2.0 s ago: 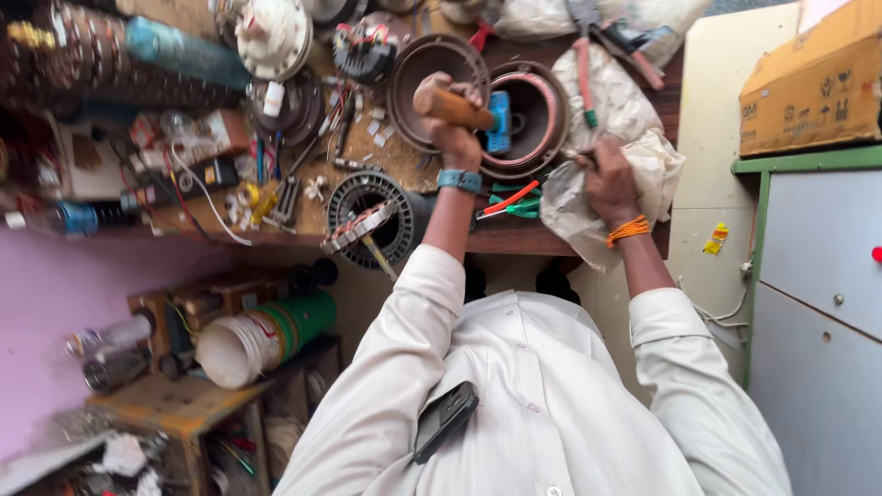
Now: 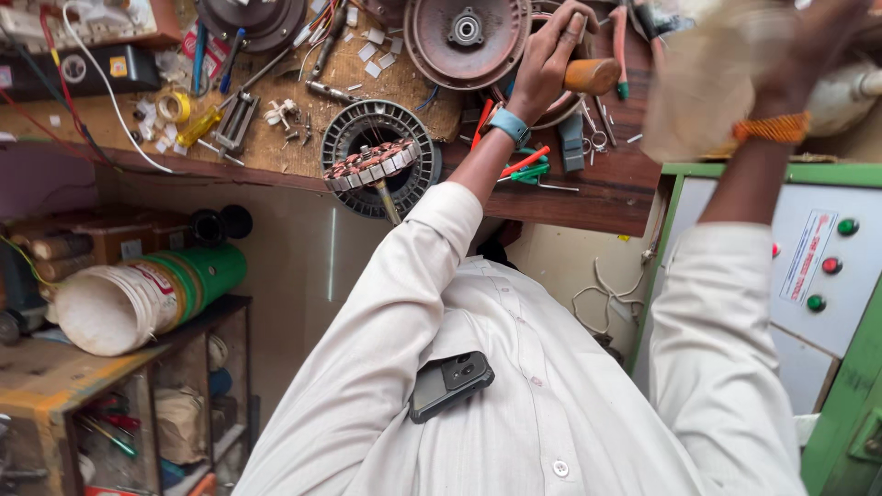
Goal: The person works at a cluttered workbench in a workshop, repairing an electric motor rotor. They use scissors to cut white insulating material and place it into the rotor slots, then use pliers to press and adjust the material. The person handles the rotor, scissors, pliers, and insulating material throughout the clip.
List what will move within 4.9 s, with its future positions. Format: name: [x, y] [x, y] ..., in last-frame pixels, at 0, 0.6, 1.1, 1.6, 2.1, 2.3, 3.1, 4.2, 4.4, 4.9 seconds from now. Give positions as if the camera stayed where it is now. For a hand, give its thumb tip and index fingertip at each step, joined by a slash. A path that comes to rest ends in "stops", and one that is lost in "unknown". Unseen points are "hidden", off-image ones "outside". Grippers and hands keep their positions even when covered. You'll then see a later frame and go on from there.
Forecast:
blue-headed hammer with wooden handle: [579, 76] [620, 23] [625, 76] [630, 40] [618, 117] [622, 115] hidden hidden hidden hidden
translucent plastic bag: [710, 83] [671, 39] [671, 39] [671, 39] [671, 39] hidden hidden hidden hidden hidden
steel scissors: [597, 127] [621, 109] [660, 179] [770, 171] [533, 259] [444, 292] [219, 375] outside outside outside
left hand: [582, 6]/[592, 14] outside [654, 18]/[662, 15] outside [695, 88]/[735, 54] [643, 149]/[688, 112] [247, 338]/[228, 332] [79, 433]/[84, 443] [87, 433]/[84, 441] [94, 435]/[85, 446]
right hand: [795, 13]/outside [608, 122]/[632, 90] [650, 192]/[659, 170] [722, 143]/[742, 130] [676, 202]/[683, 192] [606, 234]/[611, 229] [256, 335]/[252, 332] [55, 422]/[52, 415] [46, 440]/[41, 437] [55, 433]/[52, 429]

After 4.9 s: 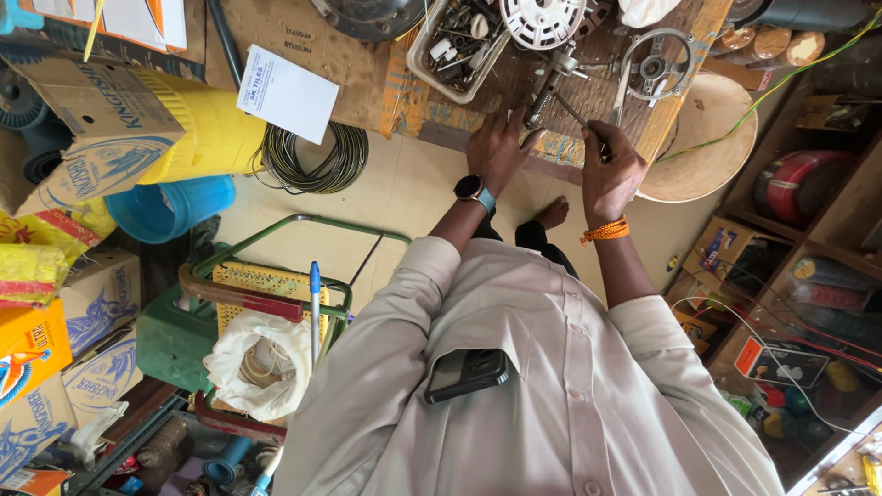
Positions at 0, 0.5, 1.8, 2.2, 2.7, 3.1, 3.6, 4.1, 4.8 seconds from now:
steel scissors: [580, 121] [569, 119] [596, 88] [575, 106] [569, 107] [535, 121] [595, 184] [633, 319] outside
metal shaft with bracket: [550, 83] [547, 89] [560, 77] [529, 103] [522, 104] [523, 103] [525, 81] hidden hidden
left hand: [540, 128]/[523, 102] [538, 129]/[519, 123] [543, 81]/[543, 70] [532, 110]/[538, 91] [519, 117]/[525, 85] [502, 131]/[500, 113] [521, 98]/[509, 83] [547, 221]/[557, 205] outside
right hand: [587, 131]/[593, 124] [577, 127]/[580, 126] [613, 90]/[616, 87] [584, 104]/[586, 103] [561, 108]/[564, 106] [524, 133]/[529, 115] [594, 222]/[585, 202] [646, 356]/[642, 344] outside

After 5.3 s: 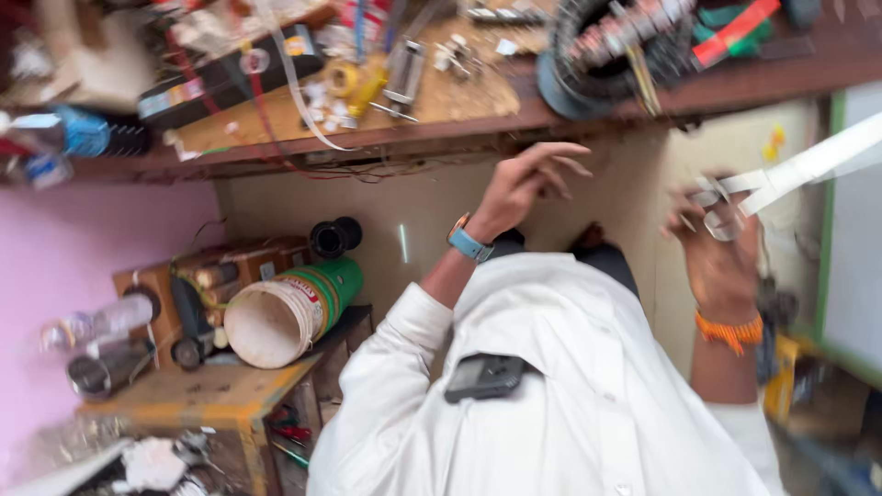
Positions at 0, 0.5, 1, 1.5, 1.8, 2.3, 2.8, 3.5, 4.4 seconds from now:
steel scissors: [779, 179] [866, 122] [878, 120] [833, 99] [805, 89] [647, 135] [656, 145] [845, 46] [659, 143]
small white insulation piece: hidden hidden hidden [489, 43] [530, 15] [628, 69] [637, 90] [690, 82] [645, 91]
left hand: [542, 179]/[570, 151] [505, 44]/[500, 31] [507, 43]/[504, 31] [491, 44]/[491, 29] [536, 23]/[530, 7] [621, 57]/[625, 53] [633, 73]/[633, 75] [681, 98]/[683, 90] [638, 83]/[637, 78]
right hand: [719, 211]/[710, 189] [819, 135]/[820, 132] [806, 143]/[806, 134] [741, 151]/[749, 128] [721, 154]/[723, 133] [645, 201]/[618, 166] [666, 215]/[642, 194] [705, 86]/[729, 58] [657, 220]/[626, 175]

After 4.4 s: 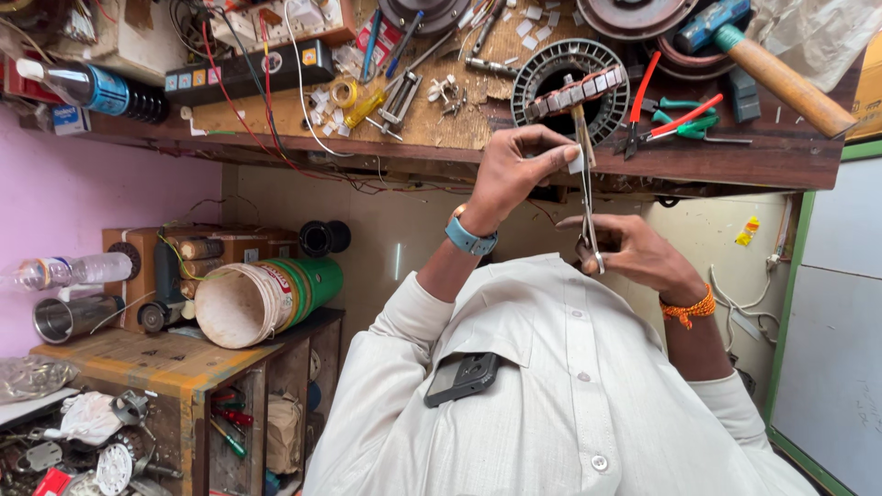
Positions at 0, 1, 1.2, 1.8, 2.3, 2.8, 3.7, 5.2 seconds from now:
steel scissors: [588, 207] [635, 180] [649, 151] [589, 194] [592, 198] [688, 152] [654, 121] [654, 121]
small white insulation piece: [577, 160] [557, 123] [556, 115] [573, 135] [575, 144] [547, 141] [599, 167] [637, 152]
left hand: [570, 152]/[573, 147] [546, 127]/[546, 122] [545, 126]/[540, 129] [561, 135]/[563, 122] [566, 140]/[570, 139] [537, 143]/[542, 124] [589, 167]/[593, 160] [624, 167]/[625, 146]
right hand: [577, 273]/[562, 229] [614, 244]/[607, 220] [604, 227]/[598, 191] [575, 260]/[565, 226] [580, 264]/[568, 232] [673, 192]/[696, 176] [597, 167]/[606, 159] [645, 150]/[654, 140]

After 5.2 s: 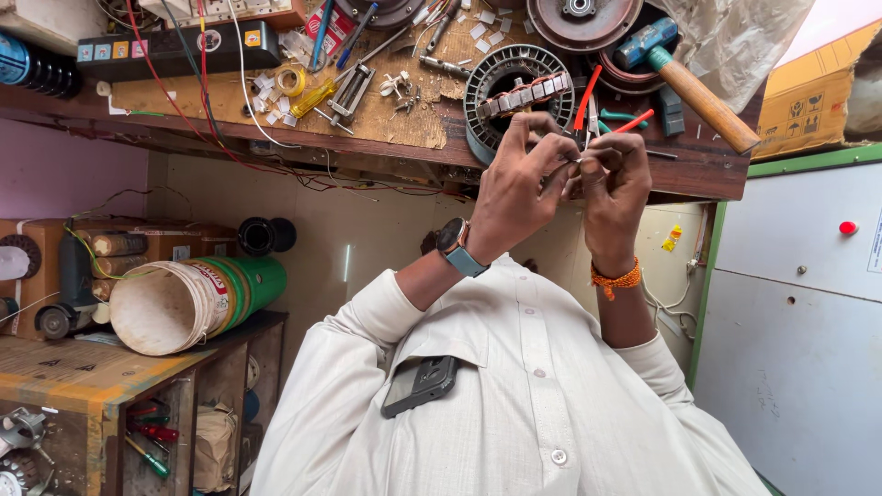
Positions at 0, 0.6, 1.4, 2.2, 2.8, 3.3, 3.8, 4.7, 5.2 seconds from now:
steel scissors: [591, 127] [591, 127] [591, 127] [591, 127] [594, 136] [608, 131] [642, 178] [600, 223] [681, 157]
small white insulation piece: [579, 158] [548, 174] [535, 179] [474, 175] [473, 172] [494, 153] [539, 151] [586, 165] [535, 188]
small green-handled screwdriver: [635, 174] [635, 174] [635, 174] [622, 178] [564, 138] stops
left hand: [566, 172]/[567, 151] [540, 174]/[544, 172] [522, 185]/[523, 179] [472, 171]/[470, 170] [467, 168]/[470, 163] [485, 153]/[492, 148] [530, 150]/[537, 146] [581, 158]/[589, 159] [532, 184]/[533, 169]
right hand: [586, 157]/[594, 148] [552, 183]/[561, 175] [542, 178]/[547, 171] [619, 193]/[628, 176] [583, 160]/[605, 146] [607, 170]/[624, 146] [607, 222]/[603, 205] [597, 273]/[587, 246] [667, 177]/[672, 169]

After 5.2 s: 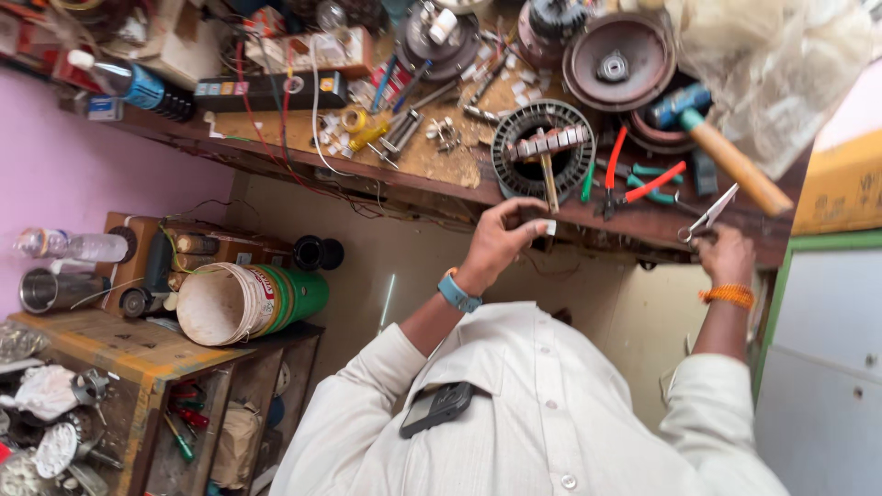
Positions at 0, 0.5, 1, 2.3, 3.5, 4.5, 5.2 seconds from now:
small white insulation piece: [549, 227] [567, 208] [553, 250] [563, 154] [582, 135] [577, 146] hidden
copper-wound rotor with shaft: [546, 143] [546, 143] [546, 143] [546, 130] [560, 132] [569, 145] [571, 141]
left hand: [545, 223]/[549, 211] [560, 214]/[558, 204] [532, 245]/[543, 230] [552, 149]/[554, 109] [567, 150]/[574, 112] [573, 157]/[571, 135] [584, 156]/[579, 133]
right hand: [697, 235]/[703, 228] [570, 216]/[572, 211] [564, 260]/[564, 259] [565, 152]/[574, 151] [589, 136]/[590, 129] [589, 150]/[588, 143] [584, 183]/[581, 144]

